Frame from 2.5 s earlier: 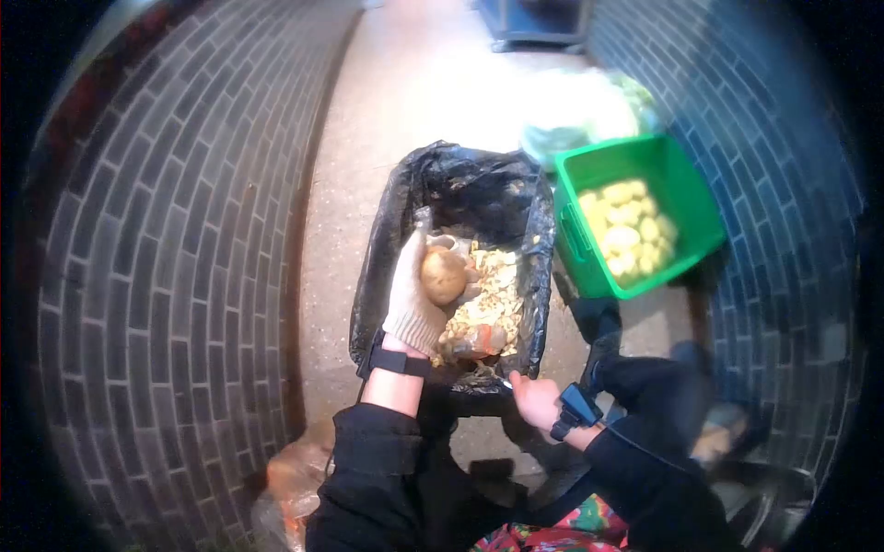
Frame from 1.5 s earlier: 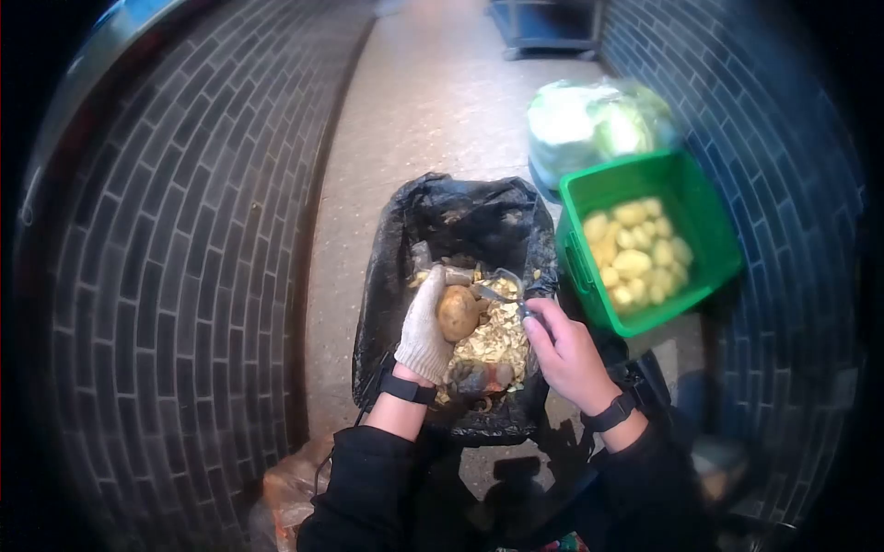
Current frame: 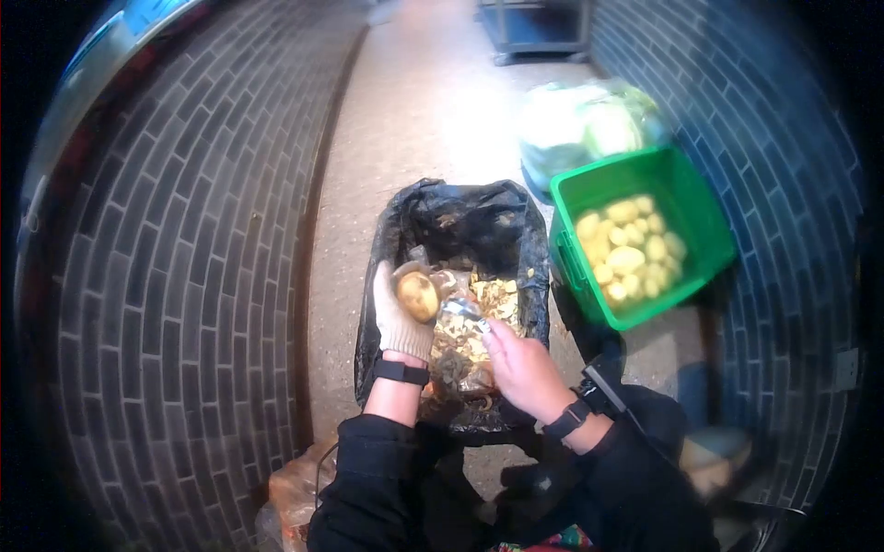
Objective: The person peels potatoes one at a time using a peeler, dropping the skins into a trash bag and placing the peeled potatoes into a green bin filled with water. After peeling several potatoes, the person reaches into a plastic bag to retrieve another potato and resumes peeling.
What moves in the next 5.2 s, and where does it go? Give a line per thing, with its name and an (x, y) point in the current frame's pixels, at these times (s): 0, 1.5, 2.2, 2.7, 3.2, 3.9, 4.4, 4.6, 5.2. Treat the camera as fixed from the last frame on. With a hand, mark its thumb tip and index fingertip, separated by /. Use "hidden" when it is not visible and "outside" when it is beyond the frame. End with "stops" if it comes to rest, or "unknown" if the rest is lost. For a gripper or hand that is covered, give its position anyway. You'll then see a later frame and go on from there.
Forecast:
potato: (417, 295) (433, 298) (446, 309) (420, 300) (447, 305) (426, 299) (427, 308) (424, 311) (450, 313)
metal vegetable peeler: (482, 324) (491, 308) (482, 315) (460, 350) (492, 306) (488, 309) (473, 323) (469, 328) (494, 307)
left hand: (376, 266)/(413, 266) (396, 268)/(432, 267) (422, 268)/(443, 277) (383, 275)/(415, 276) (412, 264)/(437, 269) (391, 263)/(423, 267) (397, 272)/(427, 275) (387, 279)/(424, 279) (436, 270)/(453, 279)
right hand: (484, 341)/(484, 329) (492, 325)/(482, 319) (487, 332)/(486, 316) (466, 361)/(471, 354) (502, 320)/(499, 307) (493, 326)/(492, 313) (476, 339)/(481, 331) (471, 348)/(475, 340) (500, 321)/(500, 317)

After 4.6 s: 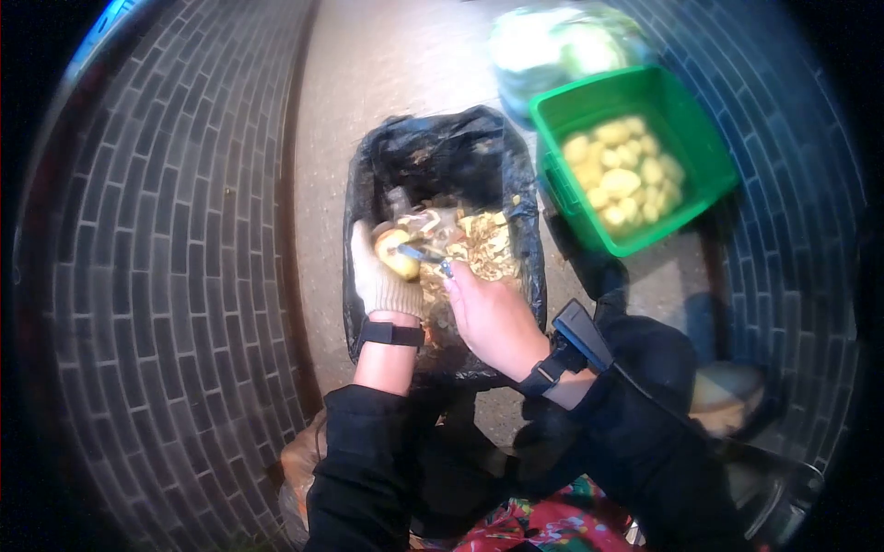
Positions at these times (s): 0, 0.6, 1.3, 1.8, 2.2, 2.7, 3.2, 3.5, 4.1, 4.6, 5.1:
potato: (396, 254) (422, 252) (399, 250) (416, 244) (430, 250) (413, 251) (397, 240) (418, 249) (413, 255) (397, 236) (424, 255)
metal vegetable peeler: (445, 266) (469, 239) (447, 272) (471, 246) (473, 241) (453, 267) (461, 254) (467, 241) (450, 264) (455, 264) (466, 243)
left hand: (351, 225)/(392, 219) (400, 206)/(421, 214) (371, 220)/(389, 220) (379, 208)/(415, 216) (407, 205)/(431, 212) (385, 218)/(412, 214) (363, 208)/(394, 214) (388, 203)/(419, 212) (389, 217)/(411, 213) (363, 204)/(398, 205) (405, 200)/(425, 214)
right hand: (449, 289)/(454, 280) (477, 254)/(478, 250) (450, 296)/(456, 282) (472, 268)/(479, 260) (479, 259)/(485, 257) (454, 291)/(464, 281) (463, 279)/(470, 268) (474, 263)/(481, 250) (456, 290)/(464, 272) (461, 290)/(469, 273) (479, 271)/(481, 255)

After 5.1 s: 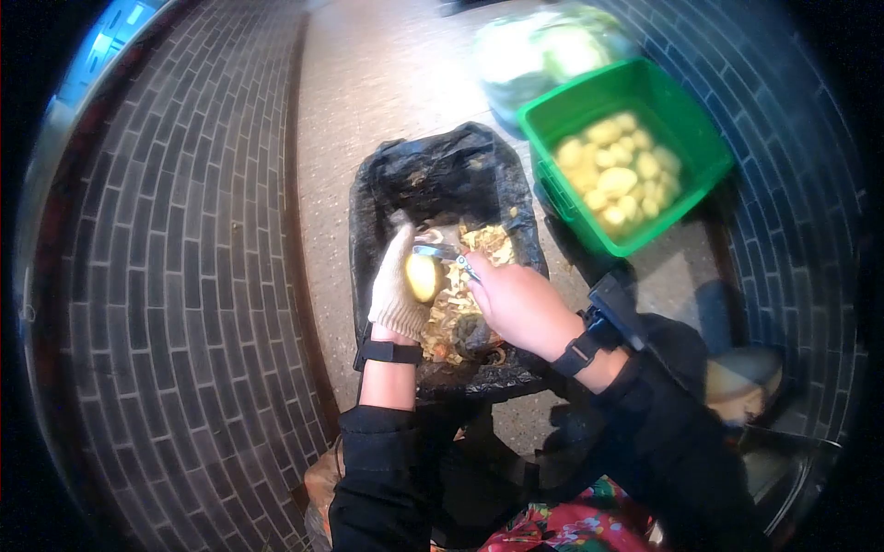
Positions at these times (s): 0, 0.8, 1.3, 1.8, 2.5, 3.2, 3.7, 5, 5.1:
potato: (423, 276) (394, 264) (422, 276) (427, 277) (391, 258) (408, 259) (387, 263) (400, 267) (406, 268)
metal vegetable peeler: (461, 261) (446, 295) (465, 261) (459, 266) (450, 288) (448, 284) (447, 283) (449, 262) (447, 278)
left hand: (400, 225)/(421, 237) (350, 234)/(385, 241) (405, 227)/(424, 236) (405, 229)/(426, 237) (358, 229)/(385, 238) (373, 238)/(407, 235) (341, 240)/(387, 240) (346, 246)/(392, 242) (352, 243)/(397, 241)
right hand: (476, 287)/(477, 271) (458, 317)/(463, 301) (478, 286)/(478, 265) (479, 294)/(476, 271) (472, 315)/(466, 292) (476, 319)/(468, 288) (472, 311)/(466, 288) (476, 295)/(468, 264) (473, 310)/(464, 280)

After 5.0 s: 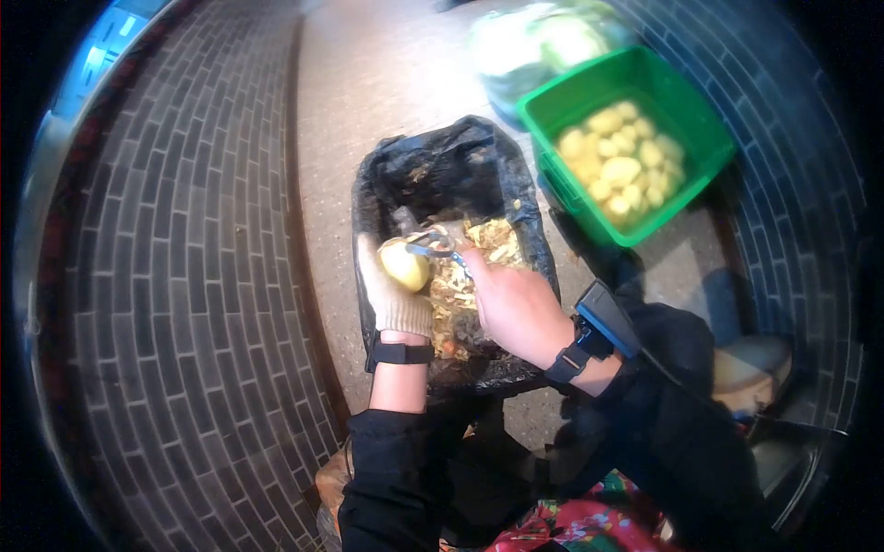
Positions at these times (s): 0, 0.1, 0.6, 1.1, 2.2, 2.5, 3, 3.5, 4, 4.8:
potato: (403, 264) (410, 264) (383, 265) (403, 265) (395, 255) (398, 255) (389, 262) (380, 264) (427, 278) (448, 311)
metal vegetable peeler: (453, 257) (451, 273) (439, 301) (454, 273) (440, 292) (443, 297) (451, 274) (440, 288) (512, 236) (486, 295)
left hand: (348, 244)/(394, 238) (355, 241)/(399, 237) (335, 262)/(383, 242) (367, 238)/(401, 238) (359, 242)/(391, 236) (356, 241)/(396, 234) (346, 251)/(404, 227) (351, 253)/(391, 228) (456, 288)/(421, 246) (471, 337)/(457, 289)
right hand: (482, 289)/(473, 258) (478, 305)/(469, 274) (465, 335)/(460, 307) (481, 308)/(476, 281) (464, 333)/(463, 302) (469, 332)/(466, 298) (474, 306)/(472, 282) (467, 322)/(459, 288) (511, 256)/(505, 242) (486, 308)/(495, 304)

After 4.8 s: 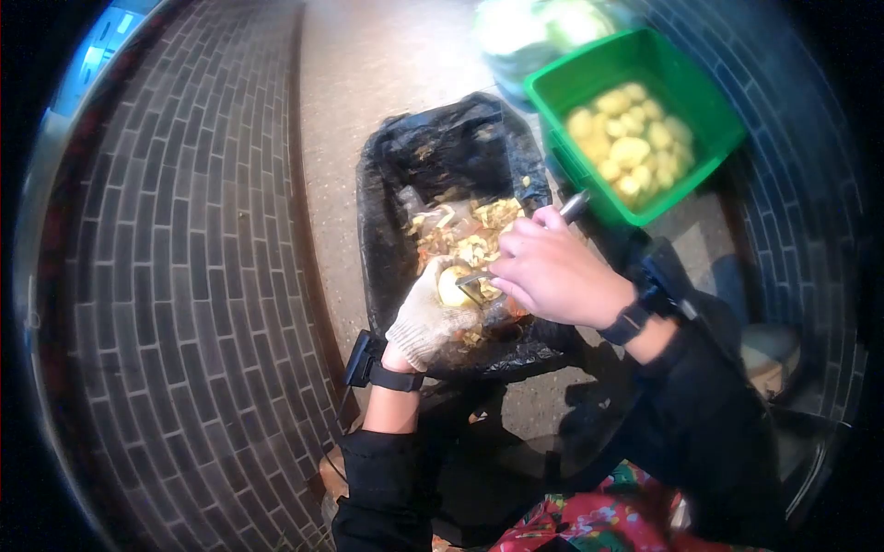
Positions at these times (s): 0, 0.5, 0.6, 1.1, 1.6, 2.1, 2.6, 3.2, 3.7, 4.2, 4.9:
potato: (457, 287) (440, 301) (439, 299) (451, 296) (450, 296) (456, 313) (455, 308) (457, 307) (459, 292) stops
metal vegetable peeler: (497, 268) (510, 246) (505, 255) (483, 265) (482, 272) (497, 257) (482, 281) (496, 251) (485, 268) (483, 265) (506, 240)
left hand: (481, 314)/(466, 264) (476, 336)/(453, 277) (470, 331)/(447, 276) (472, 328)/(464, 283) (466, 322)/(458, 277) (463, 348)/(477, 304) (477, 340)/(471, 291) (485, 342)/(476, 295) (471, 306)/(461, 278) (473, 303)/(461, 276) (461, 288)/(443, 237)
right hand: (497, 282)/(507, 278) (513, 254)/(525, 256) (505, 265)/(515, 264) (491, 272)/(499, 270) (482, 286)/(489, 280) (490, 282)/(499, 284) (478, 300)/(490, 295) (491, 263)/(506, 262) (482, 281)/(493, 280) (476, 278)/(489, 280) (496, 251)/(511, 260)

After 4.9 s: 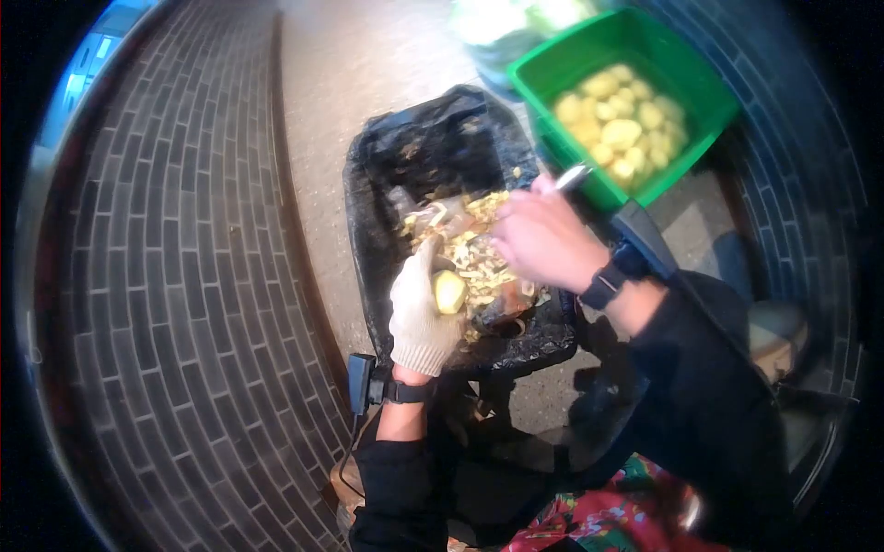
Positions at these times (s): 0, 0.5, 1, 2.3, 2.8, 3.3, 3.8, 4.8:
potato: (447, 291) (432, 300) (448, 290) (462, 300) (453, 309) (452, 317) (463, 314) (464, 308)
metal vegetable peeler: (499, 236) (511, 229) (483, 260) (478, 272) (478, 255) (484, 262) (484, 262) (480, 276)
left hand: (456, 289)/(433, 238) (458, 291)/(428, 248) (476, 313)/(457, 263) (493, 323)/(470, 271) (480, 338)/(464, 288) (479, 343)/(466, 298) (484, 339)/(470, 292) (489, 326)/(472, 285)
right hand: (489, 248)/(506, 257) (506, 239)/(522, 245) (481, 268)/(492, 267) (456, 262)/(482, 275) (461, 249)/(487, 266) (464, 254)/(488, 271) (467, 250)/(490, 267) (462, 267)/(481, 280)

